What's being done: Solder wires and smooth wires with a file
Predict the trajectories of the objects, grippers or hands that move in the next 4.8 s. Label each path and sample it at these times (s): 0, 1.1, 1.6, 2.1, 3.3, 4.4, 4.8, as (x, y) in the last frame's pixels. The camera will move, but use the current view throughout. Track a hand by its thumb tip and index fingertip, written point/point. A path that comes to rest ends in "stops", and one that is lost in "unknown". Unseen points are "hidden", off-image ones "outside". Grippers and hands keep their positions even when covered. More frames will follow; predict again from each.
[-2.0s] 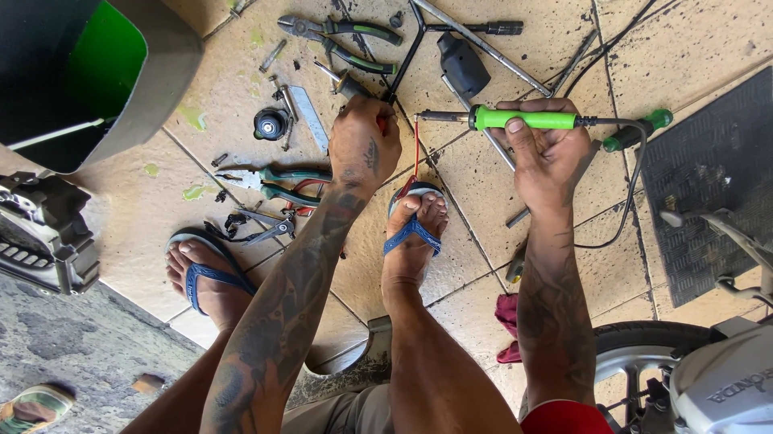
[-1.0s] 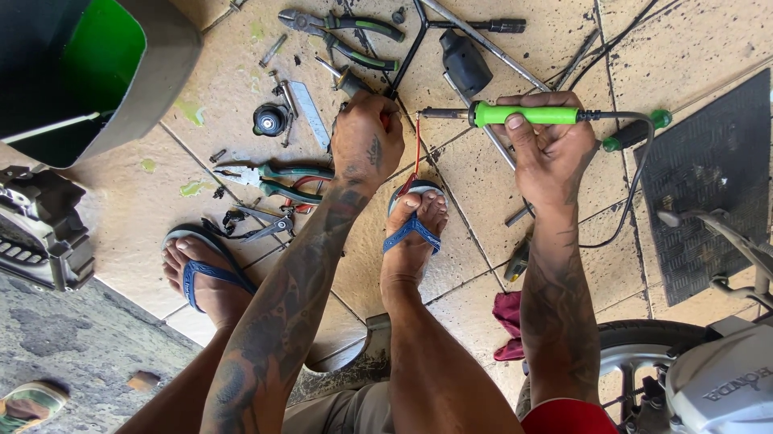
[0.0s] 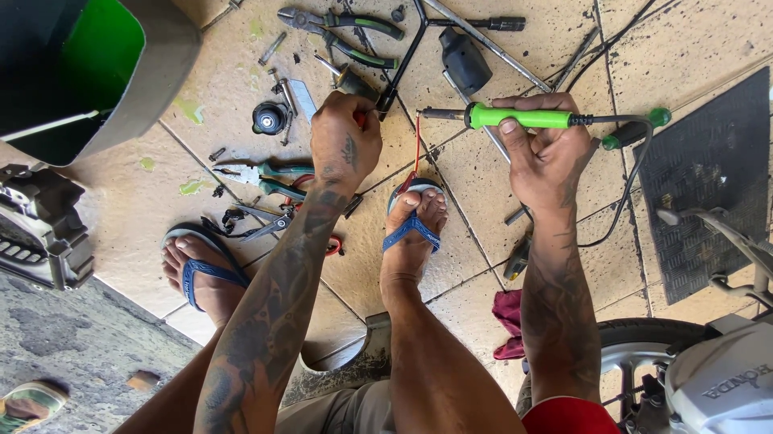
green soldering iron: (502, 117) (510, 112) (572, 154) (582, 173) (599, 182) (579, 141) (582, 51)
white connector with coloured wires: (415, 160) (415, 160) (415, 160) (411, 170) (410, 157) (351, 186) (361, 191)
small red solder spool: (361, 119) (346, 124) (340, 138) (336, 151) stops
left hand: (370, 114)/(372, 113) (360, 120)/(360, 113) (360, 166)/(345, 143) (416, 181)/(403, 164) (415, 149)/(433, 152) (356, 195)/(358, 190) (356, 201)/(352, 199)
right hand: (505, 115)/(517, 107) (514, 111)/(524, 101) (589, 164)/(603, 154) (600, 187)/(609, 183) (618, 204)/(629, 190) (600, 156)/(590, 146) (601, 61)/(584, 68)

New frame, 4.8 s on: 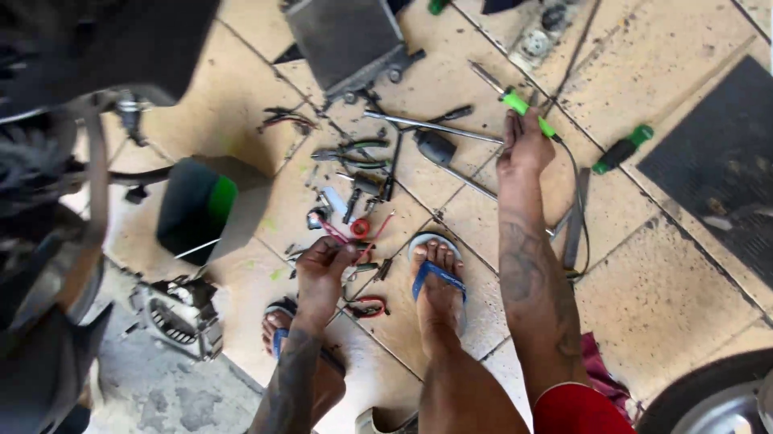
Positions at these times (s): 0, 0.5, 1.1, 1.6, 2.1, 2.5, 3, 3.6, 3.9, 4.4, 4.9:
green soldering iron: (517, 104) (506, 125) stops
white connector with coloured wires: (354, 239) (342, 273) (305, 406) outside outside outside outside outside outside (12, 234) outside
left hand: (354, 247)/(350, 247) (342, 275)/(340, 273) (273, 379)/(297, 385) outside outside outside outside outside (27, 372)/outside outside outside
right hand: (533, 106)/(528, 114) (479, 187)/(465, 181) outside outside unknown

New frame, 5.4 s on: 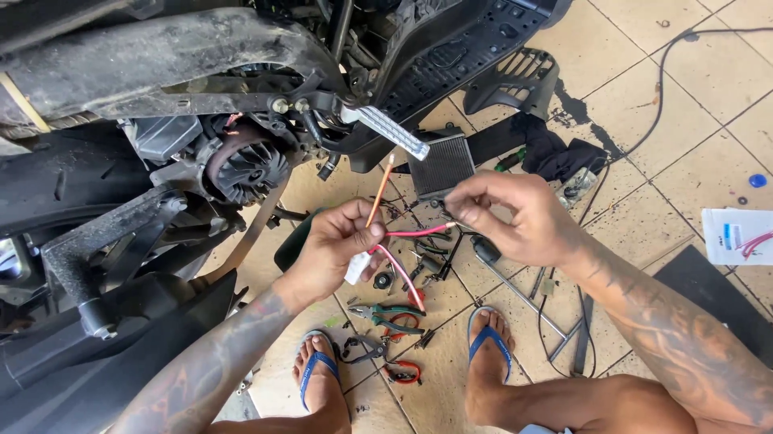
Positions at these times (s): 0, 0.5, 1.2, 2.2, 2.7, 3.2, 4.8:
white connector with coloured wires: (384, 236) (389, 247) (423, 282) (429, 270) (380, 244) (371, 230) (401, 192)
left hand: (384, 228)/(384, 230) (380, 248)/(384, 242) (428, 273)/(436, 273) (426, 256)/(436, 253) (379, 227)/(383, 222) (374, 202)/(372, 192) (398, 171)/(408, 163)
right hand: (464, 209)/(446, 207) (447, 225)/(442, 230) (443, 248)/(437, 258) (447, 246)/(452, 248) (535, 203)/(549, 210) (524, 276)/(519, 267) (590, 407)/(592, 402)

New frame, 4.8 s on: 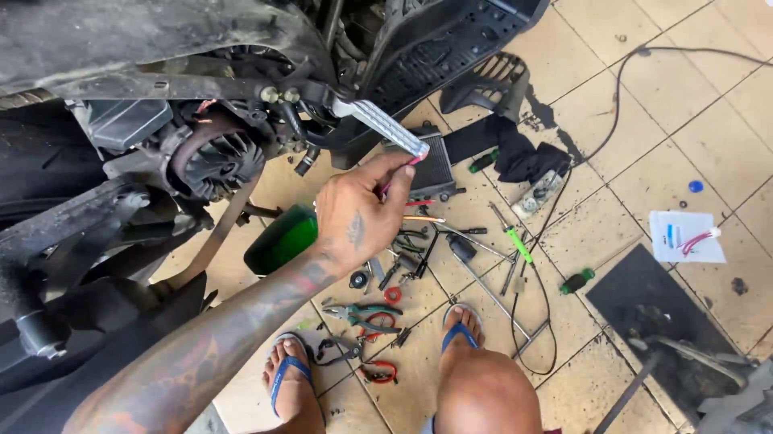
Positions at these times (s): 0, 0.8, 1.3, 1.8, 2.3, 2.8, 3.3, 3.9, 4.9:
white connector with coloured wires: (405, 190) (386, 184) (389, 185) (402, 186) (405, 186) (405, 185) (409, 185) (416, 197) (418, 190)
flat metal file with black and yellow handle: hidden (434, 146) (423, 145) (458, 156) (442, 133) (423, 144) (425, 146) (418, 136) (423, 136)
left hand: (403, 168)/(412, 160) (410, 167)/(416, 155) (401, 173)/(418, 153) (406, 166)/(416, 152) (413, 168)/(414, 155) (412, 165)/(419, 157) (412, 165)/(418, 165) (413, 163)/(407, 174) (415, 152)/(398, 180)
right hand: (567, 397)/(567, 391) (483, 227)/(470, 180) (476, 224)/(462, 176) (503, 238)/(499, 194) (481, 224)/(470, 173) (473, 227)/(462, 185) (471, 233)/(462, 190) (466, 218)/(461, 174) (474, 223)/(466, 176)

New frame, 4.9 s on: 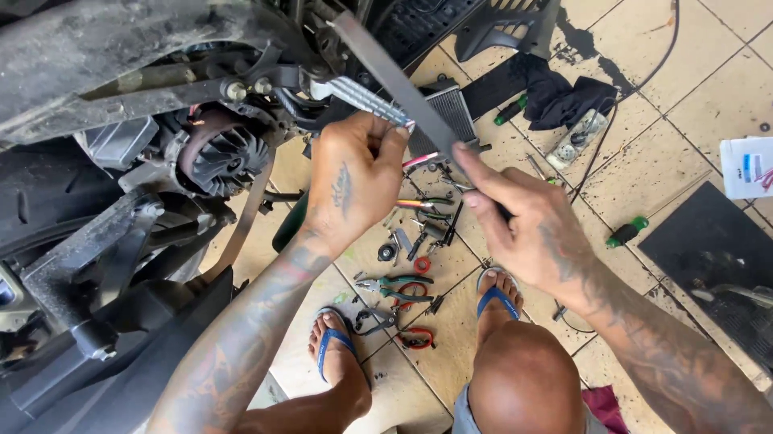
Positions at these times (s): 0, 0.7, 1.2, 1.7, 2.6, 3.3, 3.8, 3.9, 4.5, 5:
white connector with coloured wires: (408, 171) (386, 181) (379, 190) (376, 185) (398, 201) (379, 167) (384, 172) (385, 171) (376, 180) (379, 187)
flat metal file with black and yellow handle: (417, 106) (412, 118) (411, 120) (418, 107) (480, 54) (446, 70) (413, 114) (409, 114) (406, 104) (418, 119)
left hand: (401, 130)/(385, 163) (404, 131)/(399, 161) (402, 135)/(404, 153) (398, 141)/(406, 153) (370, 158)/(419, 147) (401, 135)/(405, 155) (406, 136)/(416, 157) (401, 137)/(411, 155) (399, 129)/(405, 157) (401, 132)/(406, 159)
right hand: (473, 199)/(459, 149) (469, 201)/(449, 150) (472, 206)/(457, 157) (472, 202)/(463, 151) (425, 136)/(443, 124) (463, 162)/(472, 111) (458, 201)/(443, 146) (458, 197)/(444, 143) (458, 202)/(447, 142) (478, 214)/(460, 153)

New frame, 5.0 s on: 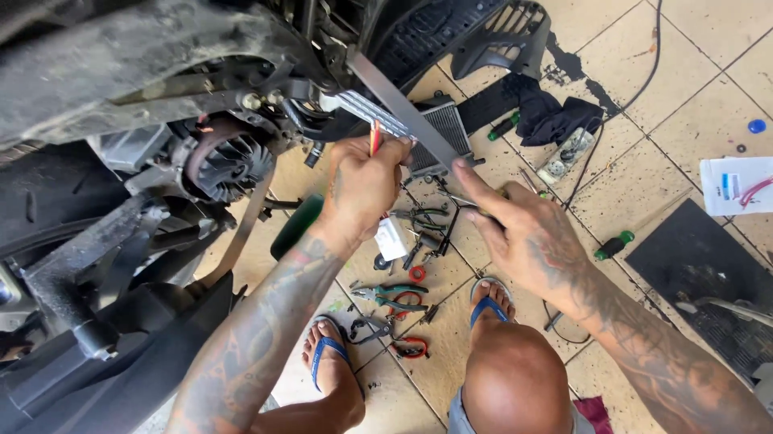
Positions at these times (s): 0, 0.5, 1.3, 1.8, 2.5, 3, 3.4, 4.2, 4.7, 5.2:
white connector with coloured wires: (382, 190) (381, 189) (378, 200) (377, 198) (396, 192) (397, 200) (364, 198) (362, 207) (338, 170) (365, 208)
flat metal file with black and yellow handle: (420, 128) (445, 142) (417, 127) (437, 68) (415, 82) (432, 61) (417, 103) (447, 100) (407, 121) (414, 120)
left hand: (404, 139)/(408, 165) (403, 132)/(405, 159) (403, 141)/(408, 160) (408, 143)/(418, 163) (406, 191)/(403, 173) (407, 166)/(414, 177) (396, 149)/(398, 154) (399, 155)/(403, 160) (409, 150)/(399, 150) (402, 140)/(394, 164)
right hand: (474, 218)/(459, 160) (483, 230)/(479, 176) (473, 216)/(457, 174) (424, 153)/(426, 133) (413, 166)/(417, 157) (410, 150)/(422, 139) (463, 203)/(454, 129) (494, 212)/(485, 142) (472, 207)/(440, 149) (474, 210)/(453, 153)

